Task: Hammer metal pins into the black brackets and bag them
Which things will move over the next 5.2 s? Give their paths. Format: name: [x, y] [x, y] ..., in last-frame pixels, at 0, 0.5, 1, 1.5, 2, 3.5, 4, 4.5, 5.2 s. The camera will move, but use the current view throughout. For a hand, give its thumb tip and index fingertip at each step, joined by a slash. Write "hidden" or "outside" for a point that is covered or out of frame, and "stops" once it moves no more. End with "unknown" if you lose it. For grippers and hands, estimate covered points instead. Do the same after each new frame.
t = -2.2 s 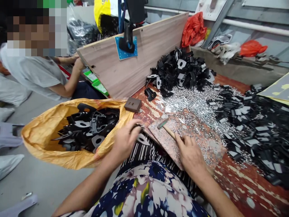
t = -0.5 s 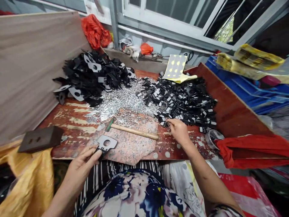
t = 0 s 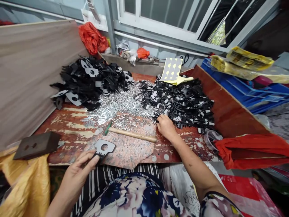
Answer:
black bracket with round hole: [104, 148] [103, 148] [129, 149] [126, 149] [127, 146] [113, 146] [103, 152] [98, 154] [89, 163]
small black plastic clip: [157, 121] [145, 130] [138, 137] [125, 155] [124, 155] [105, 156] [102, 157] [98, 158] [87, 166]
thin metal pin: hidden hidden hidden hidden hidden hidden [103, 151] [100, 151] [97, 162]
left hand: [99, 156]/[95, 164] [98, 154]/[95, 161] [125, 155]/[126, 156] [125, 153]/[127, 155] [126, 153]/[123, 157] [105, 150]/[105, 154] [102, 145]/[105, 148] [96, 147]/[105, 146] [94, 169]/[89, 166]
right hand: [159, 121]/[157, 121] [146, 132]/[145, 132] [143, 137]/[136, 138] [131, 151]/[123, 150] [154, 123]/[152, 123] [142, 122]/[138, 122] [107, 150]/[100, 152] [105, 150]/[100, 152] [95, 163]/[104, 168]

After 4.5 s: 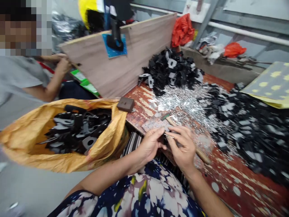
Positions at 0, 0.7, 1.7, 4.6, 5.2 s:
small hammer with green head and wooden handle: [173, 124] [173, 124] [181, 136] [183, 139] [183, 139]
black bracket with round hole: [164, 136] [157, 139] [149, 137] hidden hidden
small black plastic clip: [163, 139] [155, 139] hidden hidden hidden
thin metal pin: [167, 135] [162, 141] hidden hidden hidden
left hand: [167, 130]/[168, 133] [162, 147]/[154, 140] [145, 128]/[148, 135] unknown
right hand: [171, 137]/[167, 136] [162, 142]/[164, 150] [193, 154]/[189, 139] [113, 142]/[111, 148] [158, 89]/[158, 86]

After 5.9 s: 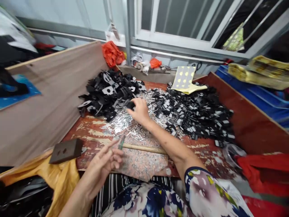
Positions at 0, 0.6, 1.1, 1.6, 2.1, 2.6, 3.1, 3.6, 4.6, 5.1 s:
black bracket with round hole: [131, 105] [132, 156] [141, 152] [145, 152] [141, 154] [136, 152] [133, 147] [131, 155] [123, 158] [122, 158]
small black plastic clip: hidden [170, 124] [162, 137] [146, 161] [142, 163] [135, 161] [134, 158] [127, 166] [120, 169] [121, 170]
left hand: [116, 150]/[119, 141] [126, 155]/[128, 156] [139, 158]/[138, 161] [148, 160]/[148, 161] [144, 162]/[144, 164] [136, 161]/[136, 163] [139, 161]/[135, 165] [135, 166]/[130, 176] [119, 158]/[123, 160] [120, 158]/[121, 160]
right hand: [128, 110]/[130, 104] [170, 123]/[167, 121] [152, 148]/[146, 148] [151, 152]/[142, 152] [146, 158]/[136, 156] [154, 128]/[148, 129] [149, 142]/[146, 140] [150, 144]/[146, 147] [127, 162]/[123, 165] [122, 172]/[113, 174]

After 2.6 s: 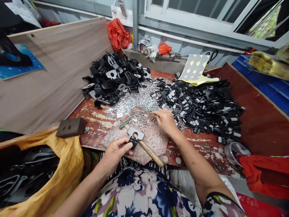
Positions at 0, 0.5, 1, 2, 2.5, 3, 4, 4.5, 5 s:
small hammer with green head and wooden handle: [144, 145] [144, 145] [144, 145] [144, 145] [144, 145] [144, 145] [144, 145] [139, 139] [140, 142]
black bracket with round hole: [135, 136] [132, 131] [130, 138] [122, 138] [120, 139] [123, 138] [122, 139] [96, 168] [113, 154]
small black plastic clip: [133, 143] [132, 141] [125, 147] [117, 148] [119, 149] [121, 150] hidden hidden hidden
left hand: [134, 144]/[134, 146] [137, 144]/[133, 147] [133, 148]/[127, 156] [118, 138]/[121, 141] [118, 139]/[119, 141] [119, 139]/[121, 144] [120, 141]/[118, 148] [90, 158]/[96, 156] [106, 146]/[111, 153]
right hand: [156, 116]/[150, 116] [149, 128]/[146, 126] [150, 131]/[145, 133] [125, 142]/[121, 144] [120, 151]/[110, 151] [127, 147]/[118, 146] [122, 147]/[125, 151] [140, 145]/[144, 143] [148, 152]/[140, 140]

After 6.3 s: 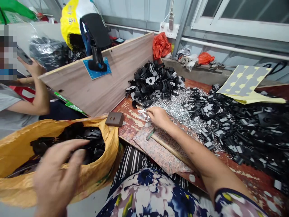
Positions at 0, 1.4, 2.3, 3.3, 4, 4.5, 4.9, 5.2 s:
black bracket with round hole: hidden [167, 145] [175, 145] [173, 142] [163, 138] [163, 137] [160, 136] [158, 139]
small black plastic clip: hidden [195, 145] [173, 153] [172, 151] [156, 143] [157, 145] hidden hidden
thin metal pin: hidden hidden hidden hidden [179, 131] [160, 142] hidden hidden
left hand: [88, 153]/[90, 142] [163, 147]/[160, 150] [176, 151]/[173, 155] [176, 148]/[166, 154] [155, 134]/[156, 139] [158, 135]/[159, 140] [159, 138]/[156, 142] [157, 143]/[153, 146]
right hand: [148, 112]/[146, 114] [201, 149]/[196, 140] [178, 150]/[170, 145] [176, 150]/[175, 151] [185, 133]/[178, 131] [167, 143]/[158, 142] [158, 150]/[149, 151] [155, 151]/[148, 153]

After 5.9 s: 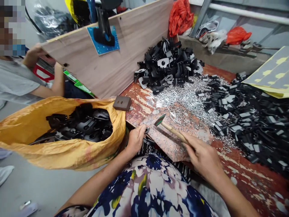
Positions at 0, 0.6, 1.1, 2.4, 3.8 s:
black bracket with round hole: hidden hidden hidden [185, 135] [176, 133]
small black plastic clip: hidden hidden hidden [220, 118] [171, 137]
right hand: [188, 144]/[183, 133] [181, 144]/[177, 132] [159, 99]/[158, 99] [225, 123]/[218, 118] [197, 124]/[190, 124]

